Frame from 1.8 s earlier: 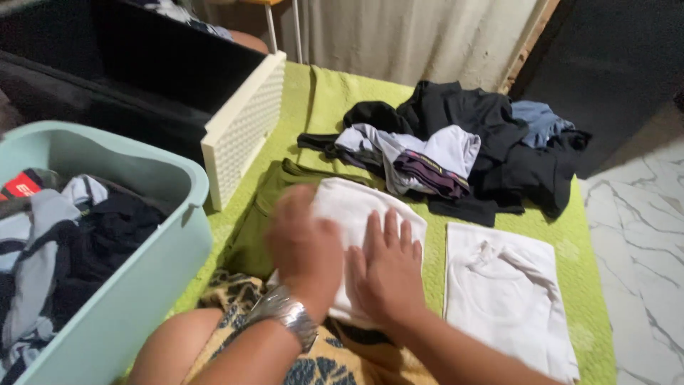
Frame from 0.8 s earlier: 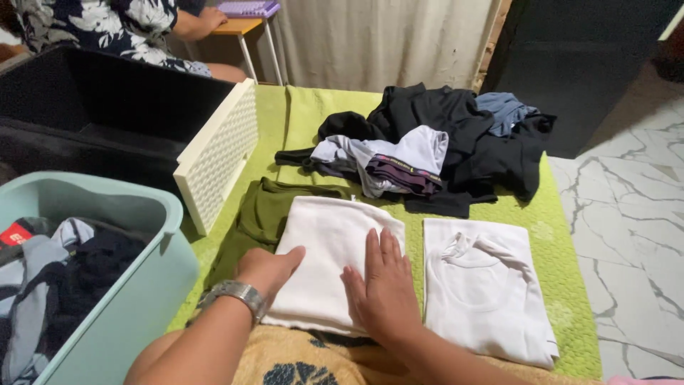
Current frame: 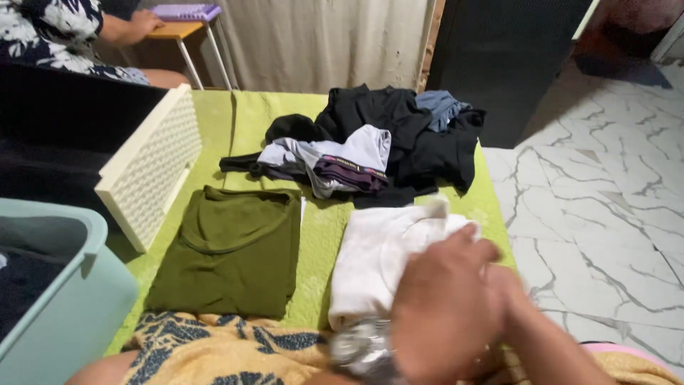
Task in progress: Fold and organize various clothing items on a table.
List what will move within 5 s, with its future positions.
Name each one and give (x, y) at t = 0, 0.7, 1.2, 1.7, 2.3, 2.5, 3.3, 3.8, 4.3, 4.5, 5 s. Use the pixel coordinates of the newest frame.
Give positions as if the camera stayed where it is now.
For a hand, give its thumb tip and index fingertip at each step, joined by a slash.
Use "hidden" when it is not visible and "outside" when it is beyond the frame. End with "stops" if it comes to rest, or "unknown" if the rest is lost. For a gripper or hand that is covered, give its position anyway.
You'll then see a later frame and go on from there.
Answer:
white folded T-shirt: (390, 257) (422, 259) (415, 251) (422, 263) (416, 244) (424, 256) (423, 243) (373, 166) (388, 261) (400, 272) (466, 319)
white folded tank top: (421, 266) (421, 266) (421, 266) (421, 266) (421, 266) (421, 266) (421, 266) (427, 280) (512, 279) (539, 271) (471, 214)
left hand: (490, 274)/(491, 250) (412, 226)/(403, 199) (423, 199)/(429, 189) (463, 197)/(448, 186) (411, 262)/(401, 219) (424, 265)/(408, 223) (414, 199)/(408, 208) (352, 124)/(353, 121) (352, 281)/(371, 291) (368, 308)/(394, 322) (405, 182)/(433, 192)
right hand: (475, 261)/(458, 269) (473, 229)/(470, 210) (450, 279)/(459, 282) (482, 280)/(485, 273) (445, 203)/(465, 167) (428, 231)/(433, 203) (453, 213)/(460, 200) (445, 270)/(451, 281) (525, 251)/(503, 258) (553, 232)/(533, 239) (518, 180)/(480, 190)

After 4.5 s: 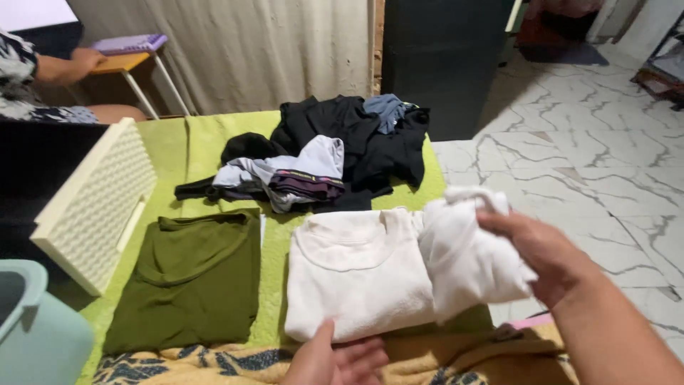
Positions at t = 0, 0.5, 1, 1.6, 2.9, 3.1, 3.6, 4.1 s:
white folded T-shirt: (358, 276) (421, 313) (421, 313) (421, 313) (421, 313) (421, 313) (367, 332) (400, 299)
white folded tank top: (476, 255) (390, 215) (349, 284) (349, 280) (352, 284) (353, 279) (355, 268) (392, 235)
left hand: (329, 319)/(359, 328) (311, 193)/(352, 197) (309, 255)/(286, 256) (317, 204)/(303, 188) (327, 226)/(305, 236) (331, 223)/(314, 229) (308, 245)/(292, 258) (365, 222)/(350, 224)
right hand: (480, 216)/(468, 225) (429, 173)/(403, 187) (381, 250)/(407, 235) (407, 238)/(419, 216) (378, 230)/(384, 249) (378, 223)/(377, 231) (393, 239)/(422, 253) (417, 214)/(427, 230)

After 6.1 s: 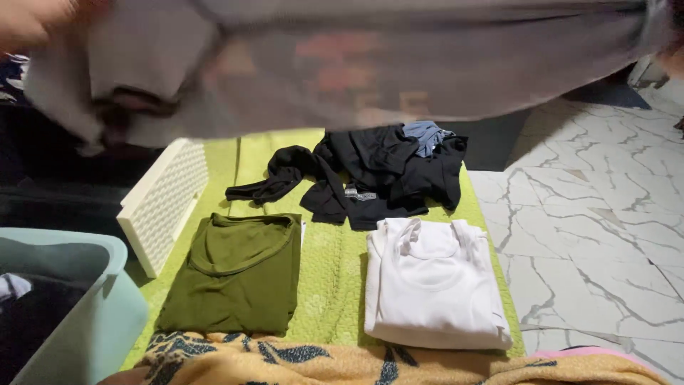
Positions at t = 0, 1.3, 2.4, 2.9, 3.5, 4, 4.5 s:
light gray printed jersey: (331, 70) (282, 171) (298, 131) (330, 109) (327, 254) (328, 267) (337, 252)
left hand: (121, 92)/(140, 64) (263, 60)/(240, 91) unknown

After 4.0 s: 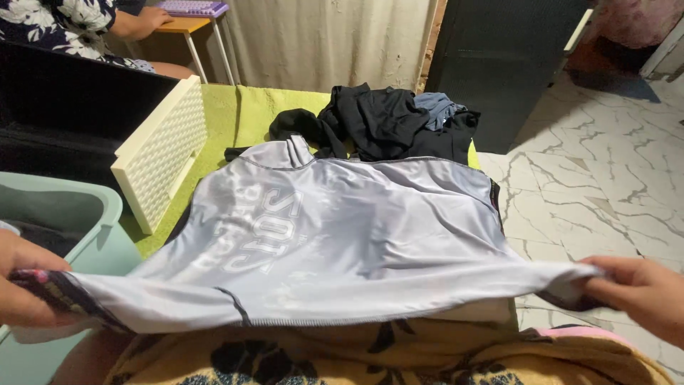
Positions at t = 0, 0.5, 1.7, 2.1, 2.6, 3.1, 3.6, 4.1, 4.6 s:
light gray printed jersey: (337, 235) (345, 221) (342, 210) (339, 210) (347, 221) (345, 219) stops
left hand: (66, 325)/(80, 304) (71, 177)/(80, 168) (162, 260)/(160, 255) (158, 257)/(165, 252) (263, 239)/(263, 227) (308, 289)/(305, 244) (307, 277)/(307, 263) (299, 269)/(303, 254) (320, 276)/(325, 254)
right hand: (580, 279)/(570, 276) (587, 245)/(581, 253) (591, 238)/(590, 238) (597, 246)/(597, 241) (514, 255)/(515, 265) (529, 276)/(537, 285) (522, 271)/(532, 278) (568, 263)/(573, 270) (497, 235)/(495, 211)

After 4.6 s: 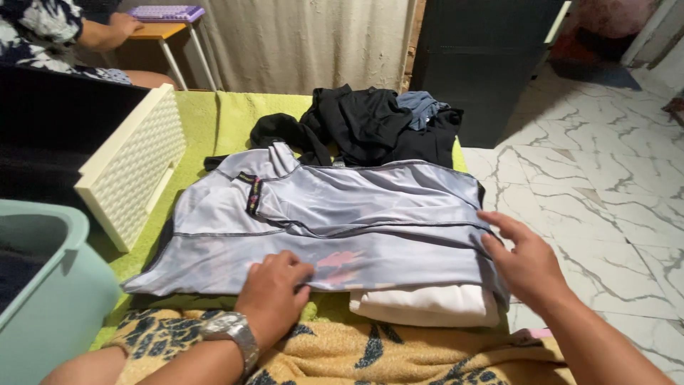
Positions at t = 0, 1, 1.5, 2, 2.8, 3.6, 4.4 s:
light gray printed jersey: (326, 228) (329, 219) (332, 254) (334, 234) (329, 232) (329, 233) (347, 232)
left hand: (306, 289)/(310, 266) (192, 209)/(185, 203) (42, 338)/(81, 303) unknown
right hand: (483, 237)/(481, 212) (571, 201)/(576, 216) (614, 340)/(611, 328) (615, 272)/(605, 263) (495, 252)/(490, 265) (485, 239)/(485, 221) (526, 276)/(507, 269)

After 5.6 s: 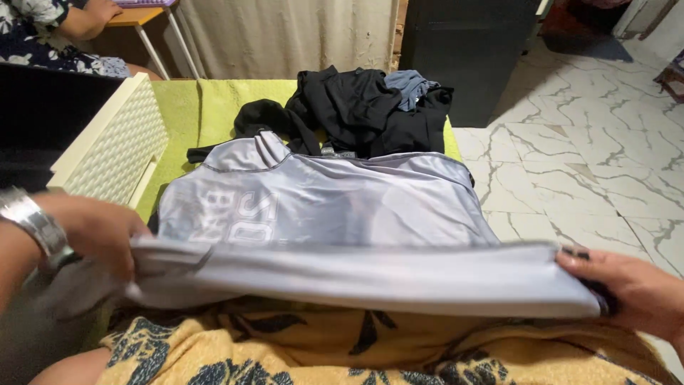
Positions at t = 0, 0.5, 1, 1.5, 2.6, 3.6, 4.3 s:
left hand: (126, 282)/(140, 267) (156, 225)/(154, 212) (160, 281)/(139, 299) (132, 281)/(124, 282) (327, 219)/(331, 200) (466, 284)/(456, 267) (444, 215)/(433, 214)
right hand: (557, 257)/(539, 267) (504, 238)/(508, 244) (493, 263)/(500, 282) (504, 262)/(519, 265) (498, 208)/(493, 211) (495, 263)/(496, 271) (513, 240)/(496, 253)

